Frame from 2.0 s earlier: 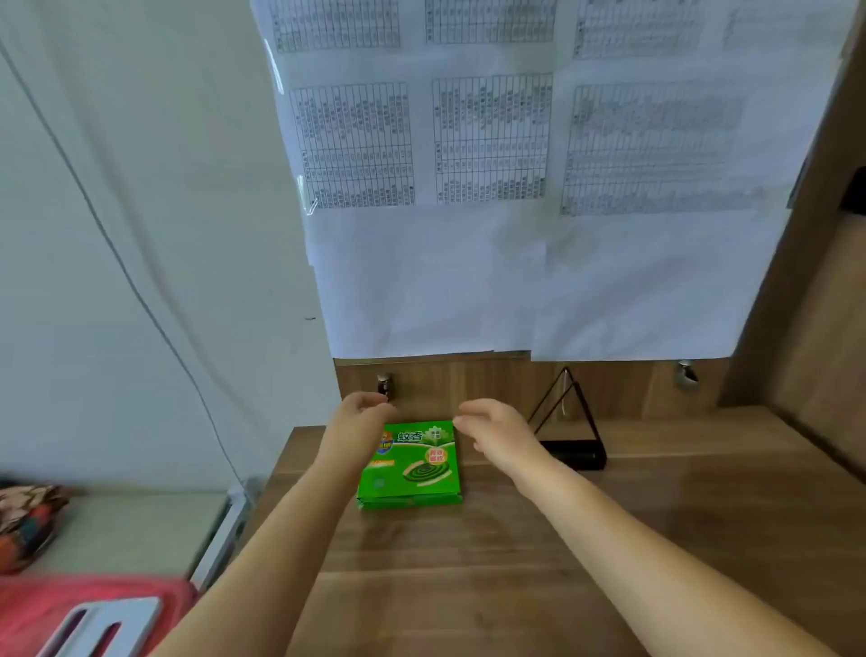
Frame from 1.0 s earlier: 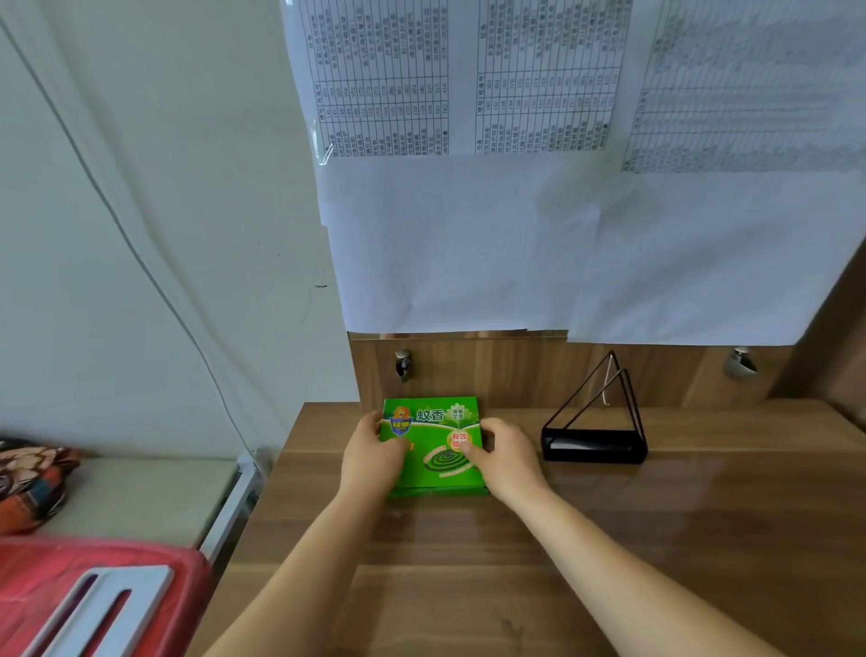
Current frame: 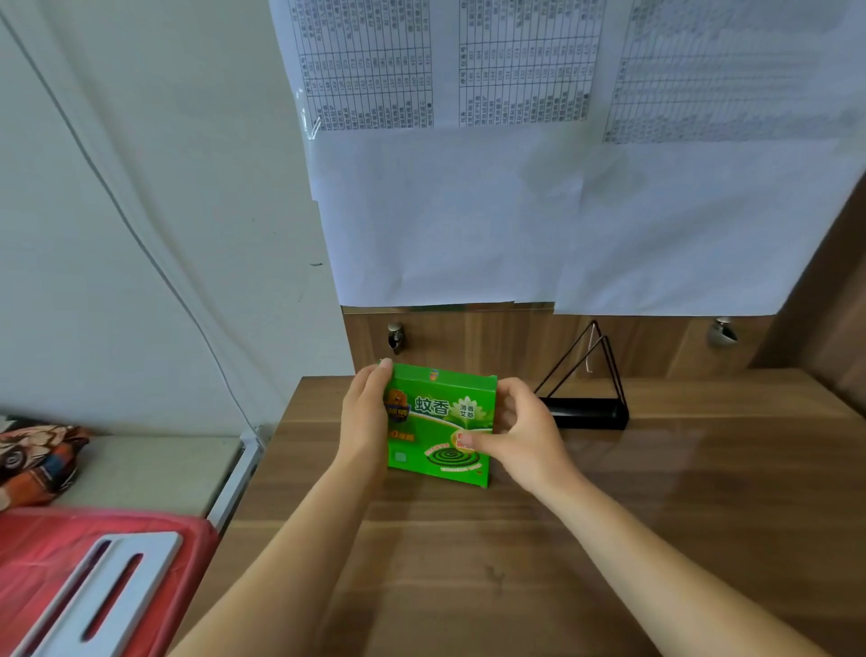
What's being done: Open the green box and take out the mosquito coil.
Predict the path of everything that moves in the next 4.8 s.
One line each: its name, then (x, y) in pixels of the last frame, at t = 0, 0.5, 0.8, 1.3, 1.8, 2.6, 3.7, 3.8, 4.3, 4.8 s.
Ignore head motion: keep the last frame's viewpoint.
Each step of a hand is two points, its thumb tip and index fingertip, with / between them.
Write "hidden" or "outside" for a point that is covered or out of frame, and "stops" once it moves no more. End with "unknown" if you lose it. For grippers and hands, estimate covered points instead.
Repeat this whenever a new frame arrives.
green mosquito coil box: (438, 427) (449, 415) (442, 421) (453, 426) (456, 431) (460, 428) (458, 429) (458, 429) (463, 430) (469, 439)
left hand: (395, 361)/(406, 378) (496, 381)/(432, 364) (445, 410)/(436, 368) (430, 400)/(441, 373) (433, 381)/(435, 368) (417, 338)/(419, 355) (382, 368)/(401, 356) (383, 370)/(394, 360) (447, 366)/(405, 355) (535, 451)/(411, 341)
right hand: (460, 445)/(479, 401) (430, 451)/(463, 418) (449, 430)/(471, 394) (472, 379)/(478, 327) (476, 367)/(469, 366) (496, 341)/(504, 342) (490, 386)/(498, 362) (496, 386)/(496, 366) (527, 402)/(508, 368) (501, 416)/(495, 376)

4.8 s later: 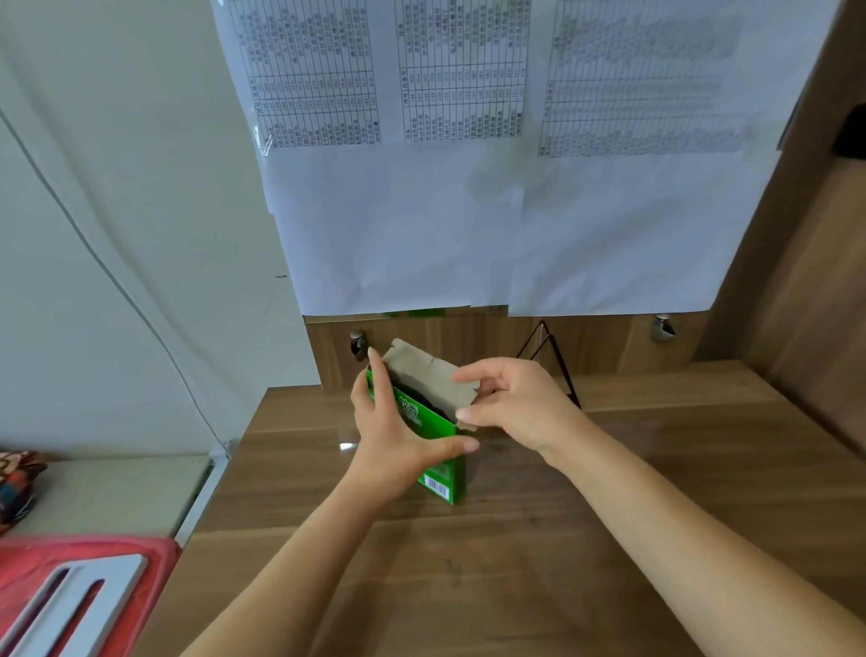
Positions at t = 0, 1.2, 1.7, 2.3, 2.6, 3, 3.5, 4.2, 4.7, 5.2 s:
green mosquito coil box: (421, 436) (429, 437) (432, 433) (449, 434) (453, 437) (441, 436) (412, 436) (391, 440) (369, 439) (363, 441)
black interlocked mosquito coil pair: hidden hidden hidden hidden hidden hidden hidden (434, 436) (462, 414) (511, 421)
left hand: (482, 444)/(368, 346) (475, 441)/(383, 343) (488, 472)/(389, 362) (488, 484)/(406, 372) (459, 421)/(411, 381) (407, 392)/(427, 404) (372, 382)/(371, 391) (349, 391)/(347, 400) (319, 394)/(321, 412) (310, 399)/(312, 421)
right hand: (453, 414)/(447, 376) (423, 366)/(426, 377) (446, 374)/(436, 386) (468, 387)/(464, 398) (474, 391)/(478, 400) (456, 393)/(457, 390) (450, 419)/(453, 411) (447, 419)/(443, 413) (490, 415)/(488, 395) (536, 420)/(526, 400)

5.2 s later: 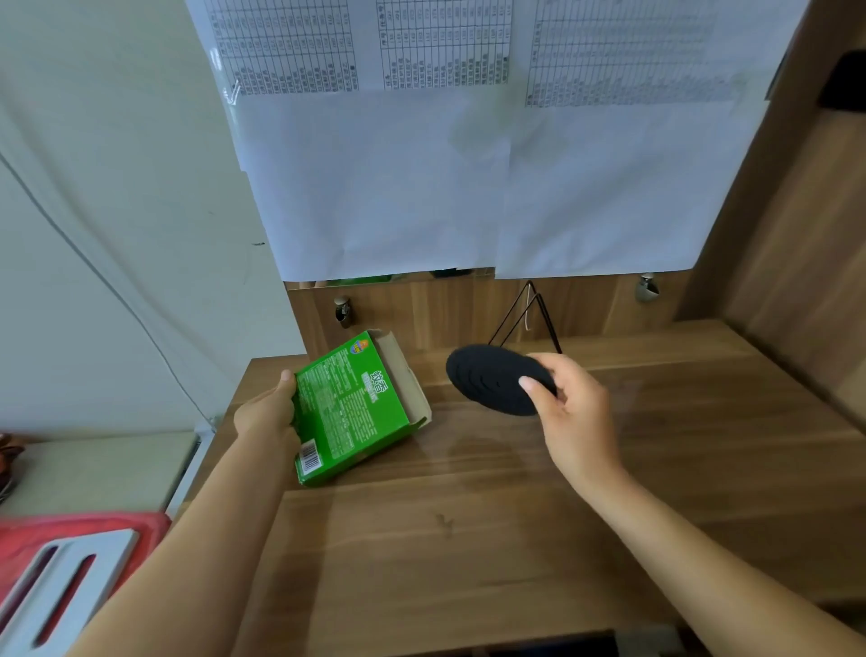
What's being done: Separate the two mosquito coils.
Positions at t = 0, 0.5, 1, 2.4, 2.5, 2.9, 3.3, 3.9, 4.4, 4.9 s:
black interlocked mosquito coil pair: (501, 379) (484, 403) (473, 400) (476, 399) (480, 399) (490, 400) (495, 389) (488, 396) stops
left hand: (296, 367)/(299, 389) (310, 358)/(296, 391) (306, 367)/(307, 373) (437, 367)/(451, 379) (444, 362)/(457, 377) (457, 361)/(473, 374) (450, 368)/(468, 377) (442, 368)/(454, 381) (467, 389)/(456, 378) (480, 397)/(464, 376)
right hand: (525, 377)/(515, 358) (511, 406)/(497, 388) (500, 401)/(487, 384) (496, 375)/(490, 376) (495, 375)/(489, 374) (506, 380)/(503, 379) (514, 373)/(511, 367) (515, 377)/(519, 369) (514, 380)/(521, 371) (500, 389)/(517, 374)

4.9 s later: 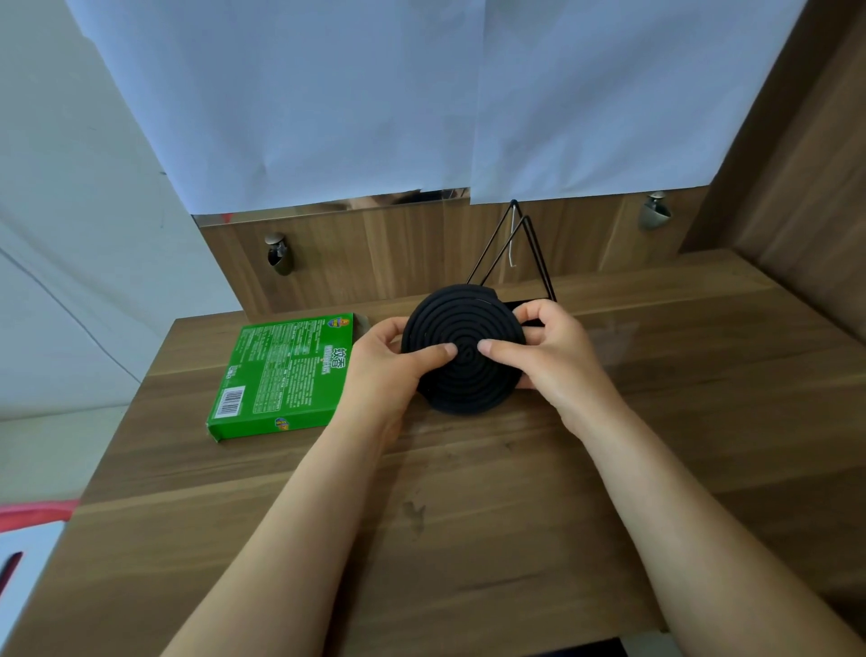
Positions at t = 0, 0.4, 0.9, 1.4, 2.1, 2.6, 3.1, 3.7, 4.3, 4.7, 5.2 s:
black interlocked mosquito coil pair: (463, 350) (463, 353) (461, 355) (463, 357) (461, 362) (456, 361) (455, 364) (468, 341) (466, 344) (459, 341) (445, 342)
left hand: (454, 352)/(435, 328) (453, 346)/(442, 327) (448, 336)/(443, 334) (419, 319)/(430, 326) (417, 322)/(432, 332) (411, 321)/(425, 335) (412, 320)/(427, 334) (415, 318)/(434, 326) (409, 325)/(428, 325) (451, 345)/(426, 326) (441, 342)/(417, 326)
right hand: (479, 342)/(501, 322) (478, 345)/(502, 325) (483, 340)/(506, 326) (487, 340)/(504, 319) (488, 337)/(505, 324) (485, 333)/(498, 322) (479, 341)/(495, 329) (500, 322)/(513, 317) (497, 322)/(512, 315) (490, 326)/(505, 319) (477, 336)/(492, 323)

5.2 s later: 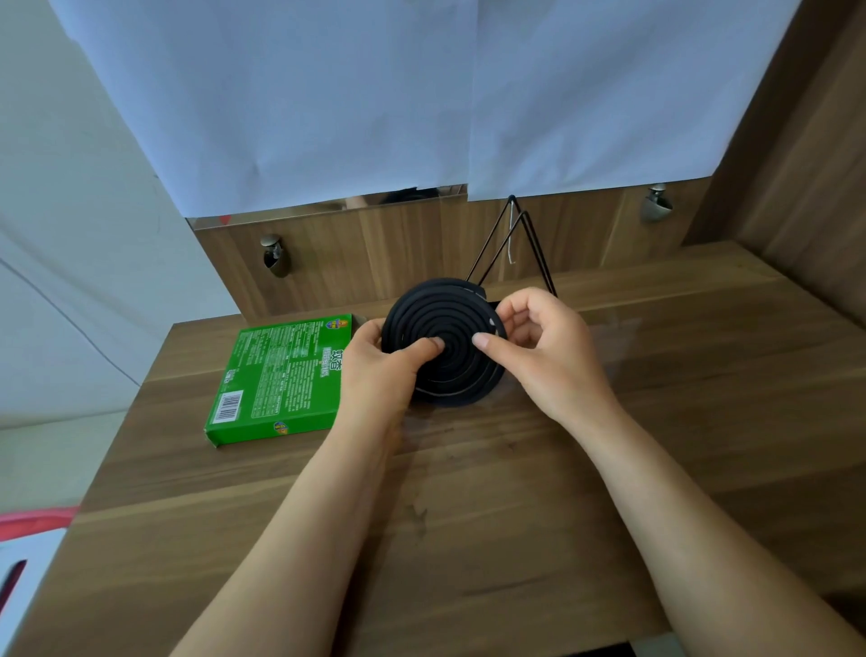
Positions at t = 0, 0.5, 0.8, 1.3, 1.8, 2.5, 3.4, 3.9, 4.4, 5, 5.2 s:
black interlocked mosquito coil pair: (445, 341) (452, 342) (456, 336) (457, 333) (471, 305) (450, 323) (467, 334) (461, 336) (455, 342) (446, 342) (451, 349)
left hand: (441, 342)/(416, 326) (441, 326)/(427, 323) (401, 314)/(421, 322) (403, 303)/(423, 320) (409, 310)/(432, 317) (382, 299)/(420, 317) (450, 329)/(458, 318) (406, 300)/(443, 308) (400, 307)/(428, 318) stops
right hand: (477, 335)/(492, 321) (491, 325)/(493, 312) (500, 317)/(500, 306) (494, 319)/(498, 303) (518, 304)/(519, 305) (491, 319)/(511, 326) (481, 329)/(517, 322) (474, 333)/(516, 321) (471, 334)/(507, 317) (477, 324)/(494, 312) (480, 339)/(503, 327)

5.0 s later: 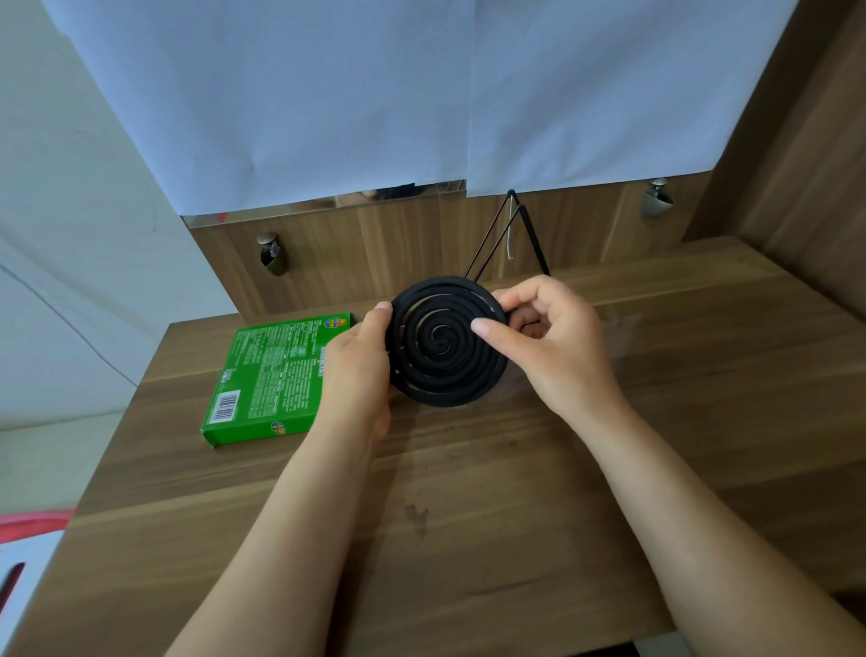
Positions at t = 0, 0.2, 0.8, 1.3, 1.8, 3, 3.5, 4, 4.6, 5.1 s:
black interlocked mosquito coil pair: (445, 340) (451, 347) (453, 351) (451, 349) (449, 364) (459, 355) (454, 370) (456, 354) stops
left hand: (392, 302)/(424, 317) (397, 303)/(427, 316) (405, 304)/(436, 326) (408, 297)/(426, 322) (413, 305)/(422, 332) (427, 305)/(434, 331) (419, 304)/(426, 333) stops
right hand: (477, 321)/(494, 309) (480, 337)/(503, 324) (481, 339)/(490, 313) (488, 325)/(488, 306) (483, 333)/(483, 318) (483, 327)/(506, 323) (470, 344)/(480, 323) (492, 318)/(496, 315) (499, 314)/(504, 312) (478, 329)/(496, 316)

